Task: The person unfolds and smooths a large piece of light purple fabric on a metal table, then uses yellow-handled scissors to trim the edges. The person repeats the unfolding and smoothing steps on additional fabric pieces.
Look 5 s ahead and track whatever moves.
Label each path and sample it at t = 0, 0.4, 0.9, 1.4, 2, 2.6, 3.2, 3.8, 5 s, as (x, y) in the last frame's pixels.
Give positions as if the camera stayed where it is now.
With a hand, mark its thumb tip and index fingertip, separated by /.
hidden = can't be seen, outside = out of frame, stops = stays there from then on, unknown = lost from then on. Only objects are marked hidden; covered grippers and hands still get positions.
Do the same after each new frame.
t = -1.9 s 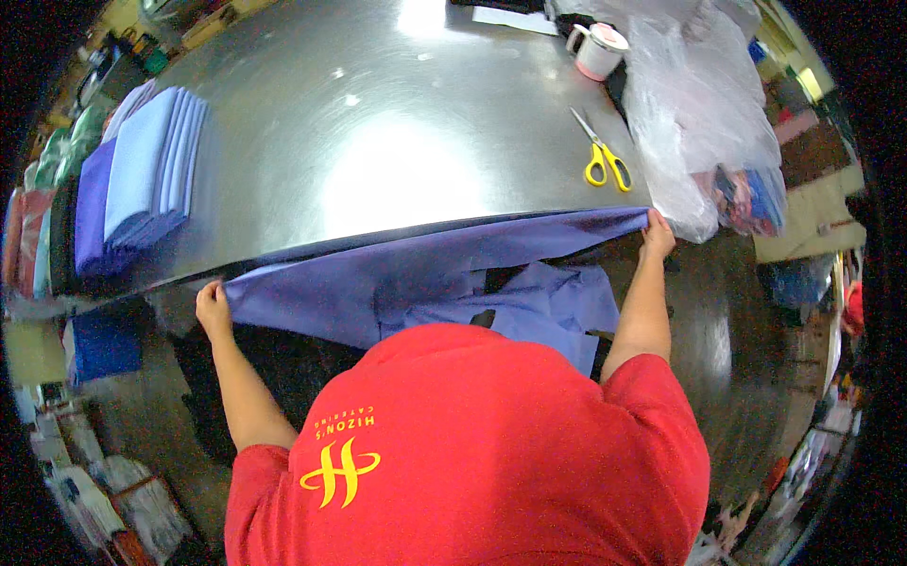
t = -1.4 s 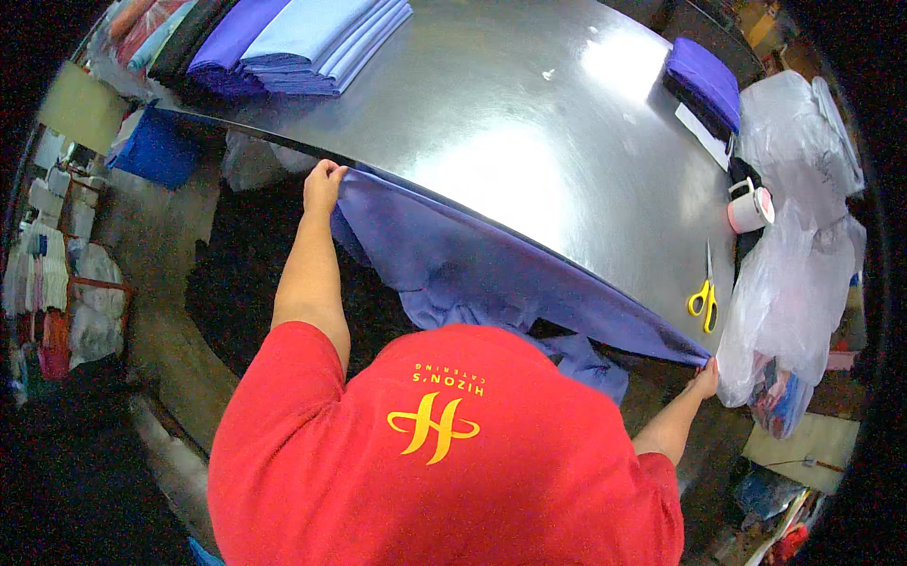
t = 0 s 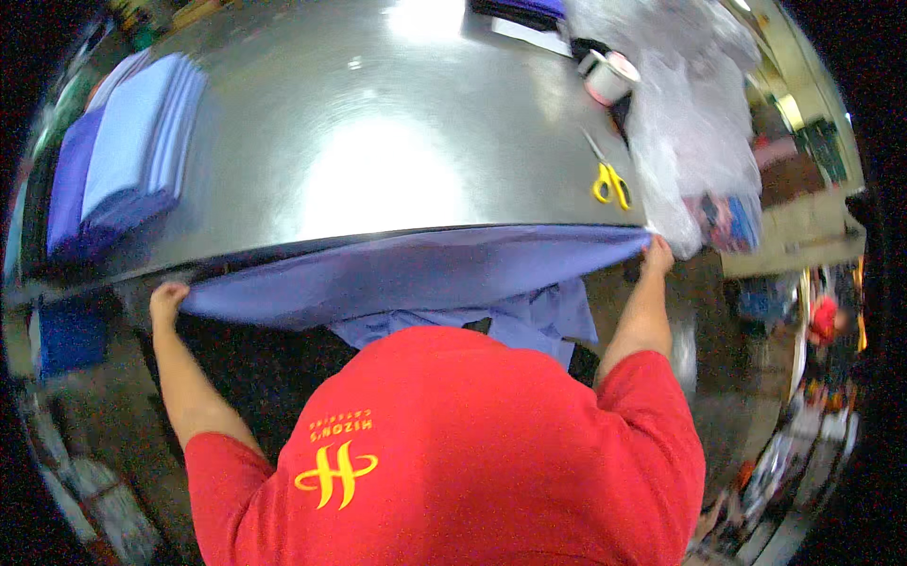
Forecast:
light purple fabric: (425, 276) (429, 282) (376, 277) (374, 270) (391, 284) (380, 313) (523, 287) (405, 338) (388, 290)
left hand: (188, 287)/(183, 286) (176, 291)/(172, 292) (196, 259)/(192, 259) (197, 248)/(196, 249) (346, 261)/(343, 256) (396, 276)/(394, 267) (354, 311)/(359, 306) (88, 328)/(86, 317) (192, 279)/(189, 278)
right hand: (653, 234)/(653, 232) (642, 228)/(643, 228) (654, 230)/(654, 231) (653, 231)/(652, 233) (580, 206)/(582, 195) (407, 273)/(412, 270) (815, 247)/(818, 238) (664, 258)/(667, 256) (655, 229)/(658, 228)

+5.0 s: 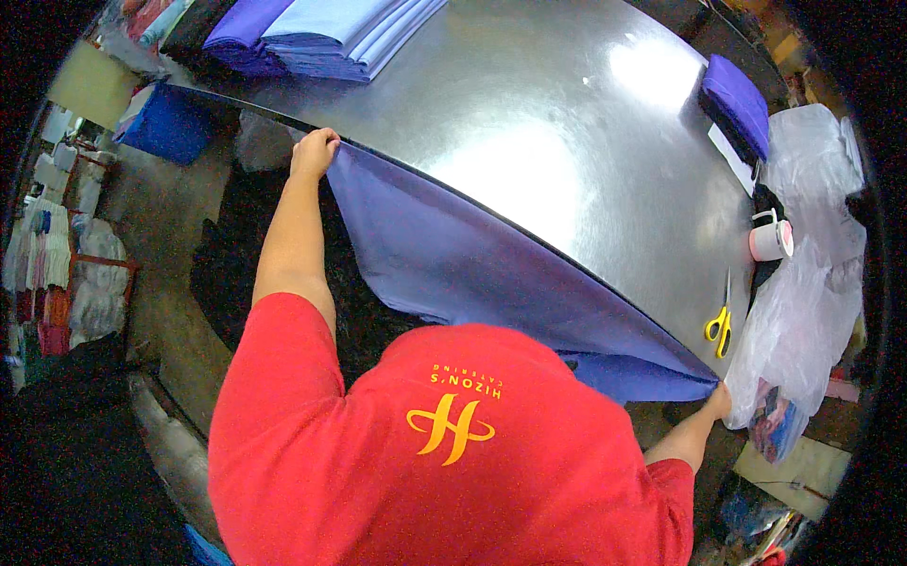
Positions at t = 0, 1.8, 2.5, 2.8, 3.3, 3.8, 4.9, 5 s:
light purple fabric: (496, 272) (582, 366) (551, 371) (558, 387) (437, 361) (341, 347) (355, 324) (338, 293)
left hand: (336, 142)/(333, 139) (527, 312)/(538, 314) (471, 312)/(468, 310) (467, 344)/(464, 338) (29, 203)/(46, 189) (147, 143)/(152, 117) (299, 269)/(315, 261) (234, 226)/(244, 220)
right hand: (720, 381)/(722, 382) (687, 446)/(695, 438) (731, 380)/(728, 372) (489, 355)/(494, 323) (550, 413)/(553, 402) (559, 368)/(563, 355) (451, 349)/(455, 335) (464, 342)/(468, 333)

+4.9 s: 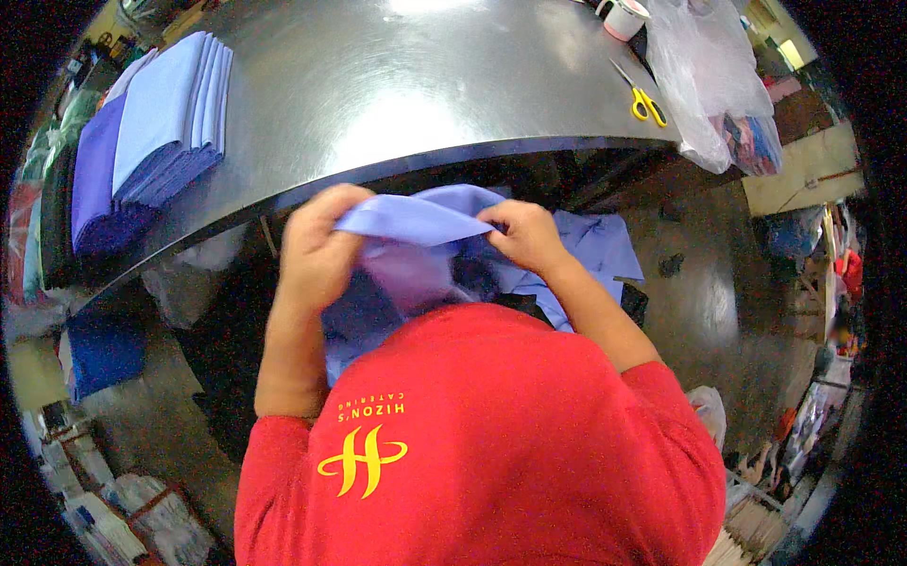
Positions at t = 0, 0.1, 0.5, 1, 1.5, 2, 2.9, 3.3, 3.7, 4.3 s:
light purple fabric: (418, 255) (388, 248) (448, 270) (408, 234) (484, 214) (559, 189) (519, 209) (521, 203) (505, 203) (434, 203)
left hand: (364, 220)/(371, 207) (296, 220)/(302, 210) (460, 210)/(438, 203) (272, 199)/(231, 183) (410, 163)/(411, 145) (386, 217)/(390, 207) (271, 235)/(271, 241) (264, 240)/(262, 239) (264, 237)/(262, 233) (244, 216)/(243, 219)
right hand: (488, 234)/(482, 223) (489, 232)/(485, 226) (462, 231)/(456, 182) (535, 186)/(524, 174) (576, 185)/(566, 175) (738, 147)/(734, 142) (678, 151)/(679, 152) stops

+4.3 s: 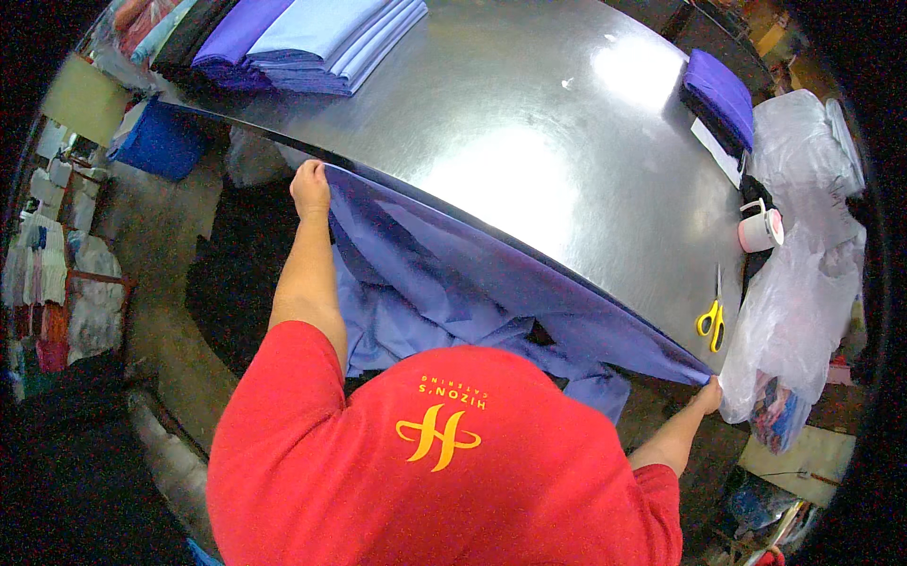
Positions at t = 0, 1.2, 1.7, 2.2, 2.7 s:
light purple fabric: (475, 276) (518, 313) (513, 310) (465, 269) (472, 266)
left hand: (322, 164)/(319, 166) (299, 192)/(295, 193) (293, 193)/(292, 190) (321, 171)/(316, 170) (323, 157)/(319, 155)

